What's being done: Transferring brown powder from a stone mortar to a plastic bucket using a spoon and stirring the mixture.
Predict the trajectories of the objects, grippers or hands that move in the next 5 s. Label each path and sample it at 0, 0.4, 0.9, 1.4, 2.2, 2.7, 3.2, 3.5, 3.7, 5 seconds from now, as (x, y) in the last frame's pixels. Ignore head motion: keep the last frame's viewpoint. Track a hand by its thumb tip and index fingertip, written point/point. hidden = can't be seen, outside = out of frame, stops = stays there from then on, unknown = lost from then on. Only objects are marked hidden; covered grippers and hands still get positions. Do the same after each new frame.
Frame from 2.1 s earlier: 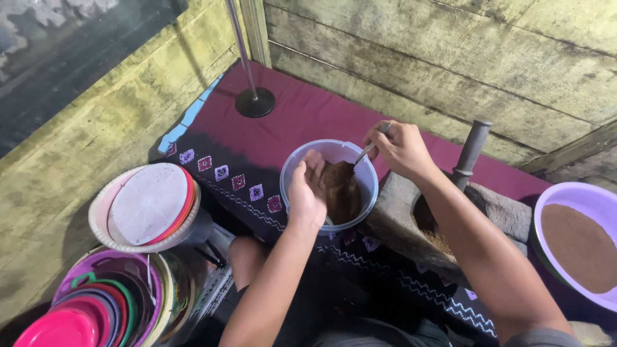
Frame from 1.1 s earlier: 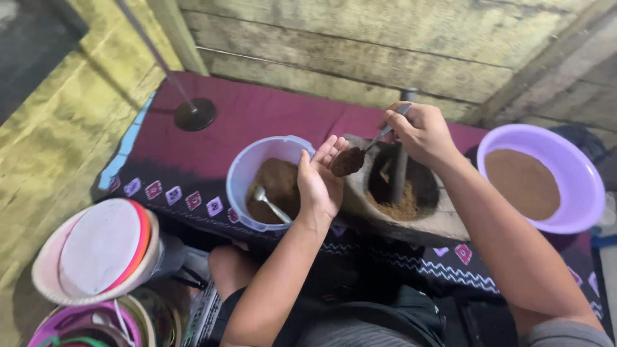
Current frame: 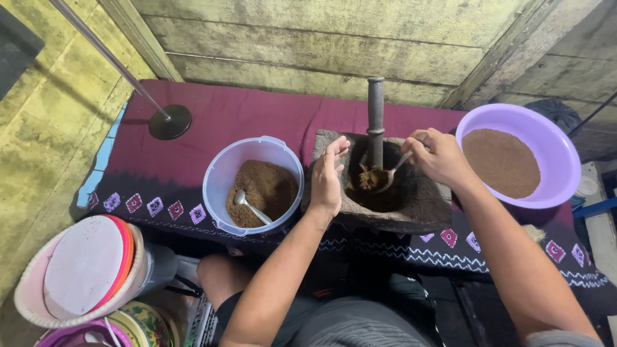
large metal spoon: (395, 169) (403, 161) (413, 174) (410, 165) (320, 178) (274, 184) (258, 203) (252, 202) (239, 201) (256, 170)
left hand: (328, 148)/(344, 137) (328, 148)/(342, 136) (235, 187)/(265, 190) (245, 213)/(253, 218) (223, 179)/(224, 171) (224, 174)/(227, 168) (217, 174)/(221, 171) (219, 176)/(222, 174) (220, 175)/(222, 173) (222, 180)/(220, 179)
right hand: (408, 142)/(403, 154) (419, 151)/(421, 157) (442, 170)/(430, 172) (440, 160)/(429, 162) (254, 199)/(260, 196) (278, 180)/(279, 175) (262, 201)/(260, 198) (252, 194)/(253, 192) (243, 192)/(245, 192) (259, 167)/(260, 163)

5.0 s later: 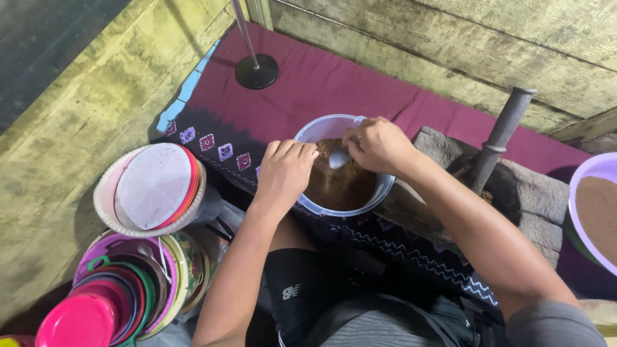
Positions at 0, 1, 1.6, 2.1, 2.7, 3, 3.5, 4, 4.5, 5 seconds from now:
large metal spoon: (345, 151) (368, 167) (352, 167) (339, 167) (351, 158) (353, 178) (343, 172) (355, 190) (370, 185) (339, 147)
left hand: (316, 154)/(312, 151) (315, 147)/(311, 144) (316, 147)/(313, 143) (315, 146)/(313, 142) (314, 146)/(313, 141) (315, 149)/(312, 143) (311, 149)/(308, 146) (311, 149)/(308, 148) (313, 149)/(310, 148) (305, 146)/(303, 145)
right hand: (350, 148)/(350, 145) (363, 169)/(375, 164) (361, 168)/(371, 168) (344, 171)/(346, 168) (348, 171)/(359, 172) (340, 191)/(348, 197) (346, 179)/(345, 180) (356, 186)/(358, 192) (374, 173)/(369, 181) (336, 158)/(342, 154)

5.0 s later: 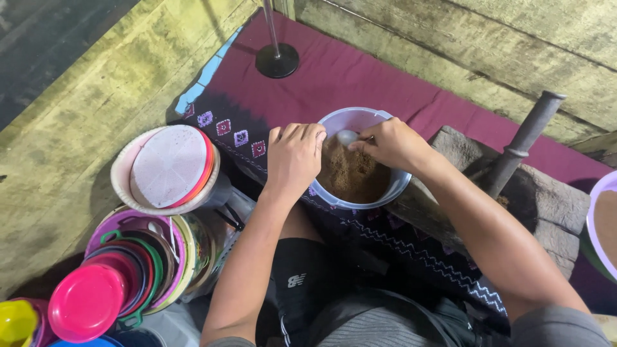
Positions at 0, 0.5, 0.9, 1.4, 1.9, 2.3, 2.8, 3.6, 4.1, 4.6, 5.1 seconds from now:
large metal spoon: (357, 139) (334, 168) (372, 175) (377, 149) (368, 147) (356, 160) (363, 155) (376, 142) (418, 169) (533, 218) (533, 220)
small metal spoon: hidden hidden hidden hidden hidden hidden hidden hidden (325, 144) (323, 144) (306, 113)
translucent bluish plastic bucket: (360, 158) (361, 158) (357, 157) (358, 158) (357, 158) (360, 157) (360, 158) (358, 160) (359, 161) (356, 161) (339, 129)
left hand: (324, 135)/(321, 133) (326, 134)/(324, 132) (326, 135)/(324, 132) (328, 136)/(325, 133) (331, 138)/(327, 136) (332, 138)/(327, 134) (328, 137)/(326, 136) (324, 136)/(328, 137) (322, 136)/(314, 105) (309, 153)/(310, 144) (291, 119)/(298, 114)
right hand: (353, 149)/(359, 146) (338, 176)/(337, 172) (383, 177)/(376, 177) (380, 165)/(388, 164) (372, 162)/(370, 155) (361, 175)/(366, 176) (375, 142)/(365, 142) (380, 135)/(380, 129) (434, 172)/(427, 167) (568, 228)/(558, 223) (563, 226)/(551, 222)

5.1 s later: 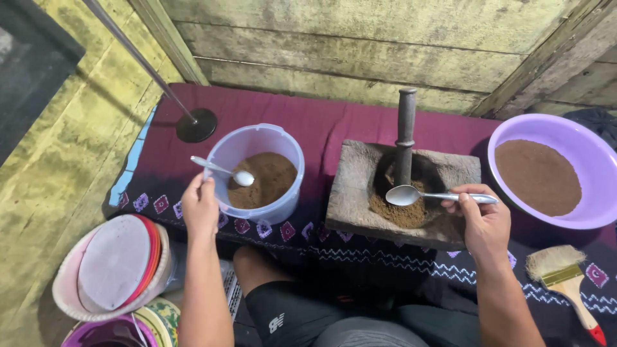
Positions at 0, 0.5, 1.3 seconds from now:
large metal spoon: (439, 196) (439, 197) (278, 133)
small metal spoon: (222, 170) (209, 166) (200, 165)
translucent bluish plastic bucket: (255, 173) (241, 162) (237, 166)
left hand: (209, 180)/(216, 172) (202, 169)/(186, 154) (181, 158)/(186, 150)
right hand: (461, 192)/(451, 193) (464, 192)/(458, 191) (288, 129)/(280, 123)

